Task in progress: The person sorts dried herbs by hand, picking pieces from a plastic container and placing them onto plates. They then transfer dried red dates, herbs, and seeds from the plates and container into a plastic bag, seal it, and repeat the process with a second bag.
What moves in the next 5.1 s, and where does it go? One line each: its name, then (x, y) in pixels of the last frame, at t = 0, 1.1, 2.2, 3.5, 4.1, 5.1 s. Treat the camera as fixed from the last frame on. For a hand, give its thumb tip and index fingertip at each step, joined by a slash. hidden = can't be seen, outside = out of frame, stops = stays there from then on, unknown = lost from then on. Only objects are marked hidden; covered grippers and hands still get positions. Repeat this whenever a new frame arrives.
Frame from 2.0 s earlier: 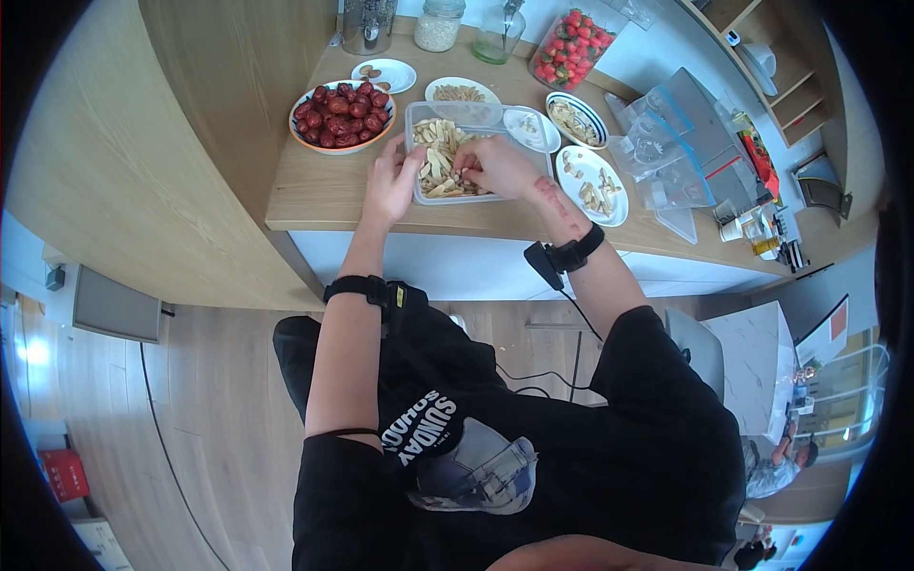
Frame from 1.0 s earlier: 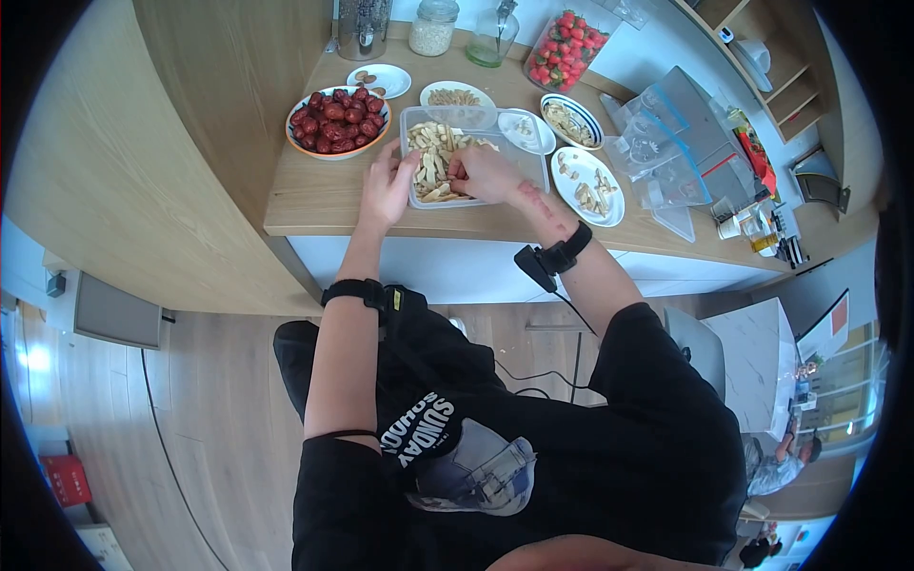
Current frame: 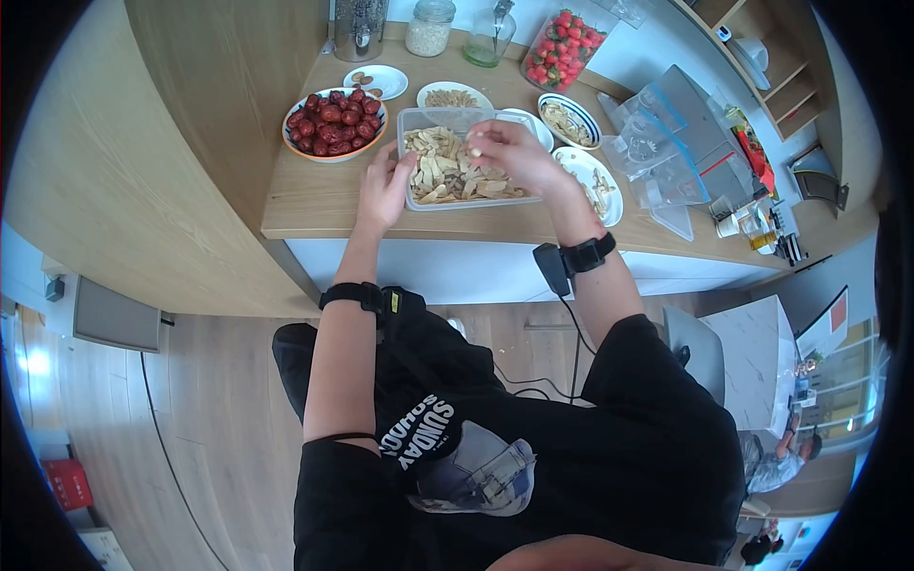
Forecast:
left hand: (414, 155)/(398, 140) (412, 153)/(398, 142) (383, 147)/(378, 131) (406, 146)/(397, 125) (407, 157)/(392, 125) (408, 157)/(388, 131)
right hand: (475, 146)/(468, 142) (557, 136)/(546, 136) (515, 165)/(510, 176) (550, 162)/(555, 165) (450, 184)/(445, 181) (483, 152)/(483, 148)

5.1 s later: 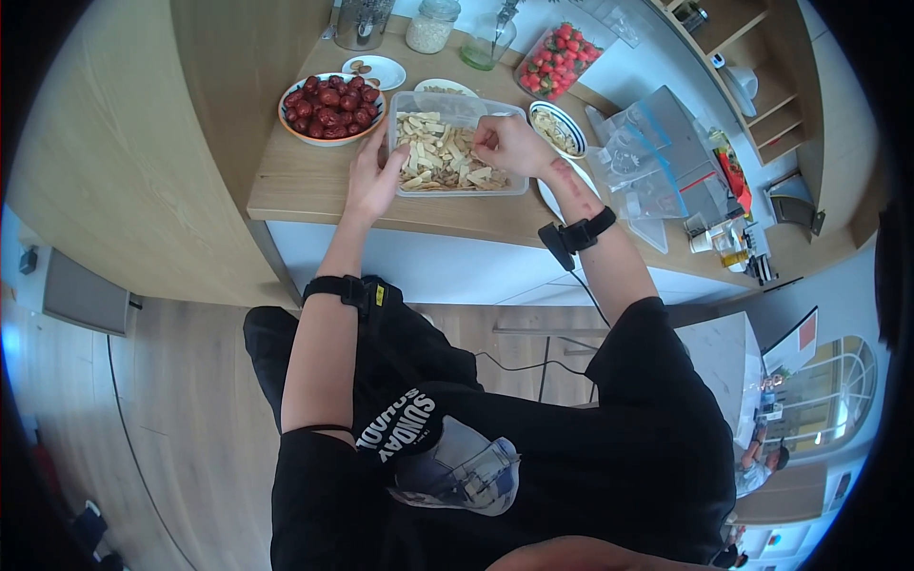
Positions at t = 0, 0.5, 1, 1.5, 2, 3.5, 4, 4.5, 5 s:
right hand: (478, 150)/(478, 146) (480, 170)/(479, 165) (464, 173)/(460, 170) (441, 147)/(437, 146) (474, 129)/(462, 122) (482, 188)/(475, 165) (472, 155)/(470, 146) (477, 182)/(471, 174) (472, 176)/(470, 171)

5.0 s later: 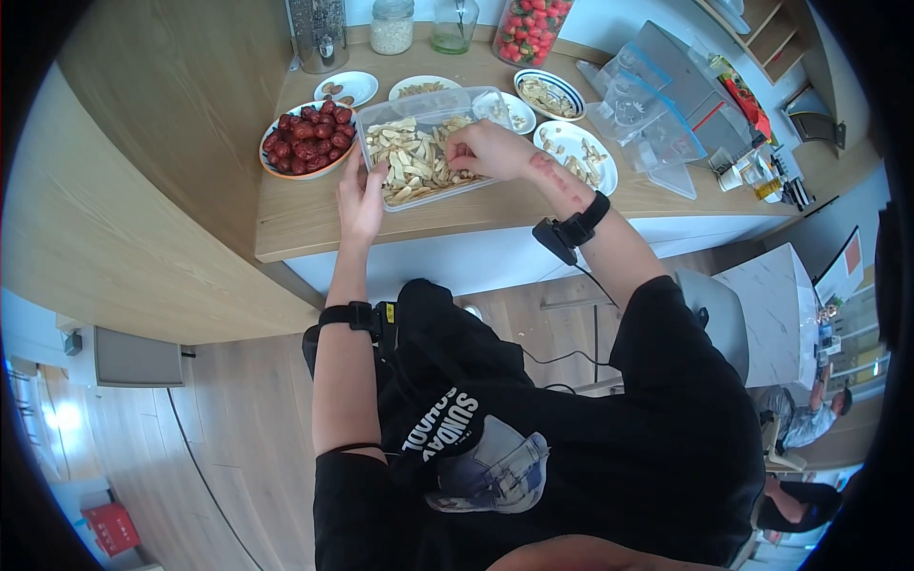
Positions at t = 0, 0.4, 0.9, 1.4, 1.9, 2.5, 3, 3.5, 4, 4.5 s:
right hand: (461, 170)/(458, 165) (459, 184)/(455, 175) (470, 172)/(468, 168) (479, 160)/(471, 157) (477, 176)/(468, 168) (477, 180)/(474, 171) (476, 182)/(476, 180) (471, 186)/(470, 185) (453, 187)/(453, 180) (454, 193)/(449, 187)

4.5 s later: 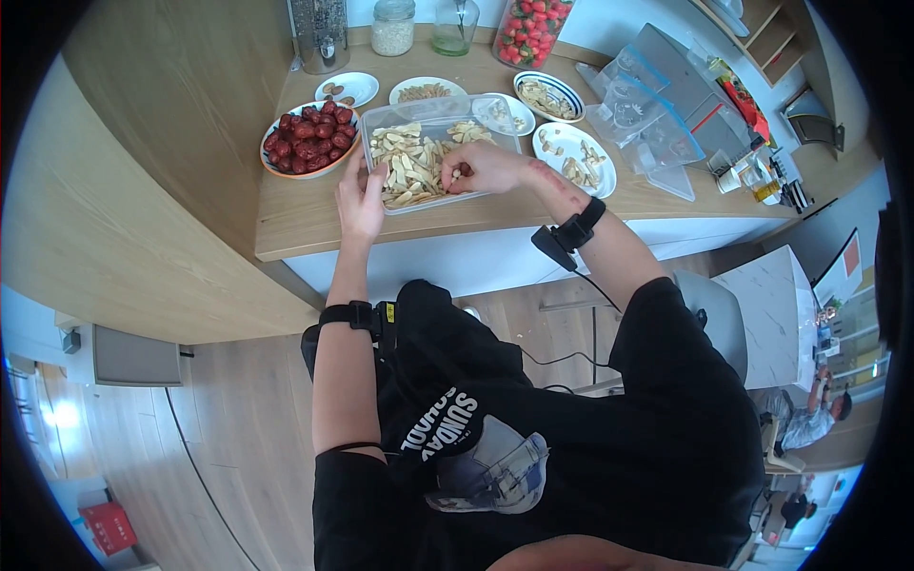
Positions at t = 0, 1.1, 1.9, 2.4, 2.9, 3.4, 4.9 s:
handful of small pale herb pieces: (457, 174) hidden hidden hidden (494, 109) (541, 115) hidden
right hand: (454, 194)/(450, 187) (446, 160)/(449, 164) (447, 177)/(454, 171) (444, 178)/(450, 173) (494, 101)/(486, 109) (539, 104)/(530, 102) (522, 131)/(503, 157)

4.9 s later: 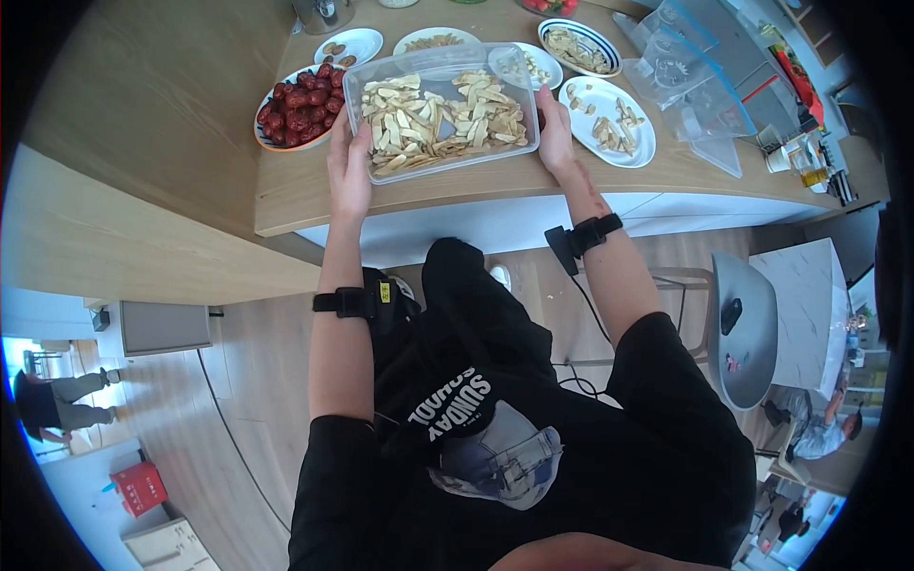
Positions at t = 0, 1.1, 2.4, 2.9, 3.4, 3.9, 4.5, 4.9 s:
handful of small pale herb pieces: hidden hidden hidden (374, 111) (374, 111) (385, 113) (410, 103) (414, 101)
right hand: (541, 87)/(521, 116) (545, 89)/(534, 118) (388, 119)/(382, 94) (463, 108)/(452, 97) (410, 118)/(407, 108) (397, 111)/(391, 109) (419, 109)/(418, 100) (414, 109)/(417, 103)

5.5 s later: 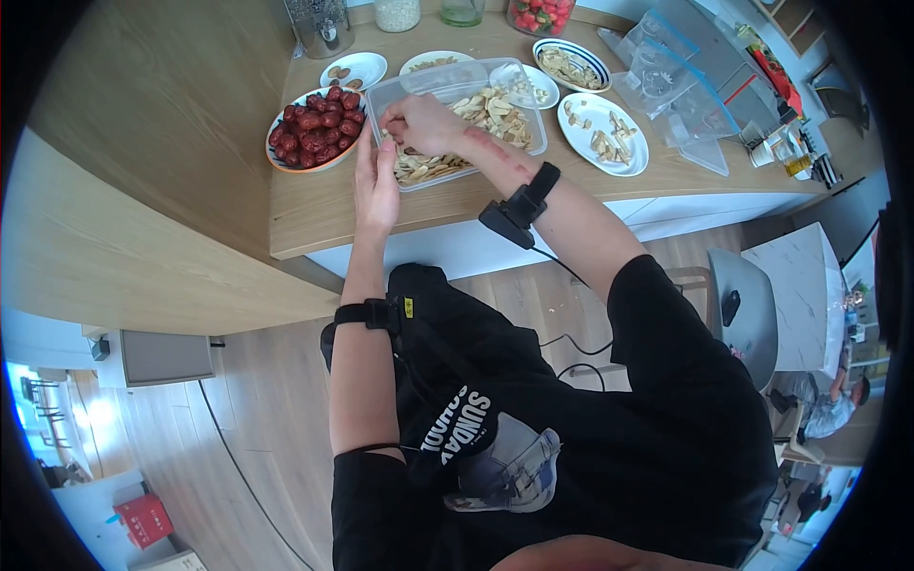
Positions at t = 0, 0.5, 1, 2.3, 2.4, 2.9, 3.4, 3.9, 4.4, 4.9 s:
handful of small pale herb pieces: (393, 126) hidden hidden hidden hidden (543, 93) hidden hidden hidden hidden
right hand: (394, 125)/(386, 123) (394, 138)/(388, 135) (387, 136)/(380, 137) (476, 65)/(461, 63) (523, 45)/(509, 41) (547, 84)/(544, 80) (492, 78)/(480, 69) (416, 168)/(414, 152) (431, 139)/(424, 128) (430, 150)/(418, 139)

